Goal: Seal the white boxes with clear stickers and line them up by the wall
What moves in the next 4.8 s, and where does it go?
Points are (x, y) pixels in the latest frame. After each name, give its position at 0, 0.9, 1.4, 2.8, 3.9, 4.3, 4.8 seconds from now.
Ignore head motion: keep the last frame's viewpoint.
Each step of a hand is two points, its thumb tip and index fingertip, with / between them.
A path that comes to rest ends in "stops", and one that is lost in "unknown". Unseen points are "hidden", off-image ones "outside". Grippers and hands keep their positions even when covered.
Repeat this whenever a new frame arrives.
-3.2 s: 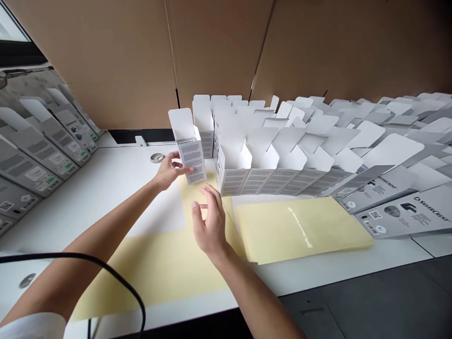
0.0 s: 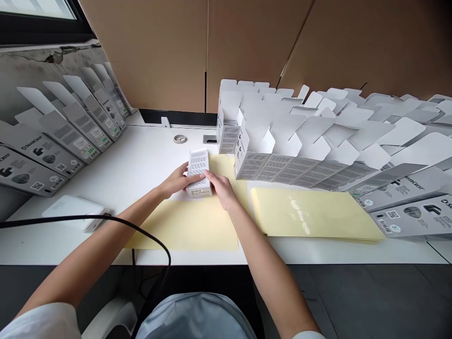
yellow sticker backing sheet: (184, 225) (173, 223) (174, 223) (171, 224) (173, 224) (172, 225) (174, 221)
left hand: (205, 176)/(201, 168) (207, 236)/(210, 221) (205, 236)/(209, 220) (221, 220)/(218, 230) (220, 219)/(219, 229) (221, 217)/(220, 223) (210, 208)/(214, 211)
right hand: (206, 171)/(202, 177) (245, 228)/(244, 216) (230, 220)/(228, 224) (224, 221)/(224, 231) (225, 222)/(226, 232) (227, 222)/(226, 231) (228, 217)/(228, 224)

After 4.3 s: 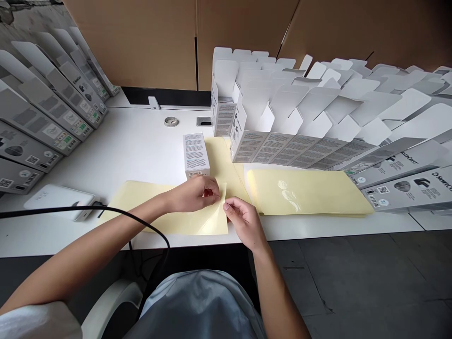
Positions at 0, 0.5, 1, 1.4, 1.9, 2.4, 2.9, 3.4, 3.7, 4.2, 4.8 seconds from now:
left hand: (218, 199)/(217, 205) (206, 191)/(211, 193) (199, 202)/(206, 208) (204, 181)/(204, 157) (201, 175)/(205, 158) stops
right hand: (224, 204)/(223, 212) (225, 199)/(225, 206) (215, 196)/(215, 203) (213, 175)/(214, 183) (200, 168)/(202, 175) (199, 169)/(200, 174) (199, 170)/(201, 176) (198, 169)/(200, 177) (200, 168)/(206, 178) (193, 170)/(201, 159) (201, 166)/(203, 160)

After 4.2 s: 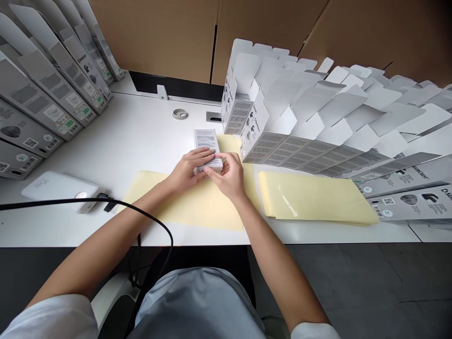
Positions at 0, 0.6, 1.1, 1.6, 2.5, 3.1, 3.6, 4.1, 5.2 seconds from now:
white printed carton: (208, 151) (208, 151) (207, 151) (207, 151) (207, 152) (209, 152) (208, 153) (213, 153) (240, 117)
left hand: (213, 172)/(218, 156) (215, 174)/(218, 155) (214, 172)/(217, 152) (214, 168)/(216, 151) (208, 163)/(216, 151) (207, 165)/(217, 152) (205, 143)/(202, 146) (211, 147)/(209, 159) (236, 140)/(228, 119)
right hand: (206, 168)/(213, 157) (214, 164)/(215, 157) (208, 162)/(216, 156) (212, 160)/(215, 160) (219, 163)/(212, 157) (211, 166)/(212, 157) (219, 169)/(209, 159) (214, 162)/(215, 149) (237, 204)/(231, 195)

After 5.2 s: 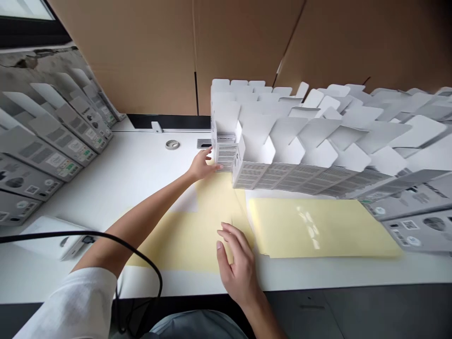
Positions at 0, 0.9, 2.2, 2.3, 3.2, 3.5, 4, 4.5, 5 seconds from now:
white printed carton: (13, 210) outside (185, 188) stops
yellow sticker backing sheet: (177, 240) (177, 240) (177, 240) (159, 237) (156, 236) (155, 237) (159, 235) stops
left hand: (224, 167)/(216, 147) outside (165, 195)/(164, 197) (179, 238)/(183, 240) (209, 272)/(211, 262) (209, 263)/(210, 267) (210, 261)/(209, 264) (209, 263)/(206, 270) (206, 259)/(206, 269)
right hand: (224, 243)/(217, 232) (224, 242)/(221, 234) (243, 248)/(240, 233) (239, 247)/(237, 233) (206, 267)/(205, 272) (208, 265)/(206, 274) (209, 265)/(208, 272) (209, 266)/(209, 273) (210, 267)/(211, 274)

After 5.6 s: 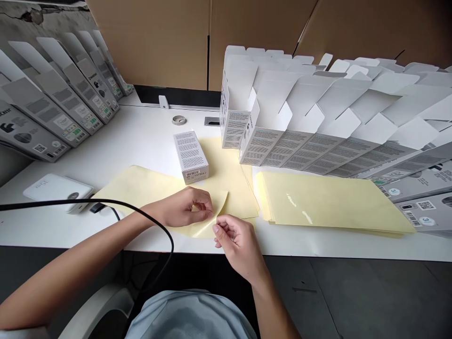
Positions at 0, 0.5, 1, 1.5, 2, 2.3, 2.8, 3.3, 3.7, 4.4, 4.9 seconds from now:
left hand: (211, 216)/(210, 219) (200, 200)/(205, 203) (192, 196)/(197, 186) (196, 178)/(202, 156) stops
right hand: (213, 226)/(213, 232) (221, 211)/(218, 218) (212, 193)/(213, 203) (202, 161)/(202, 171) (194, 168)/(197, 175) (194, 168)/(196, 176) (194, 168)/(196, 176) (193, 167)/(197, 179) (193, 169)/(199, 157) (194, 169)/(198, 158) (195, 164)/(202, 152)

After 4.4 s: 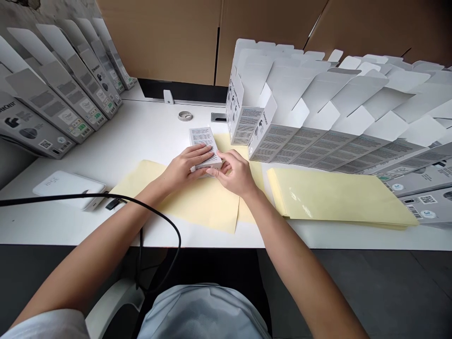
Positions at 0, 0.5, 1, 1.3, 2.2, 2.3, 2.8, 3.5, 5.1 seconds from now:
white printed carton: (206, 150) (205, 150) (204, 150) (204, 150) (203, 150) (204, 150) (204, 152) (251, 130) (251, 128)
white printed carton: (35, 128) (35, 128) (35, 128) (35, 128) (35, 128) (35, 128) (35, 128) (35, 128) (141, 126)
left hand: (211, 171)/(215, 153) (213, 175)/(215, 152) (211, 172)/(214, 148) (211, 173)/(210, 141) (211, 174)/(210, 142) (210, 173)/(210, 143) (202, 146)/(199, 147) (247, 152)/(243, 128) (116, 115)/(114, 109)
right hand: (209, 166)/(211, 155) (209, 161)/(215, 149) (206, 158)/(213, 149) (208, 157)/(212, 150) (209, 158)/(212, 149) (205, 162)/(212, 149) (221, 154)/(219, 172) (257, 204)/(252, 192) (221, 206)/(233, 189)

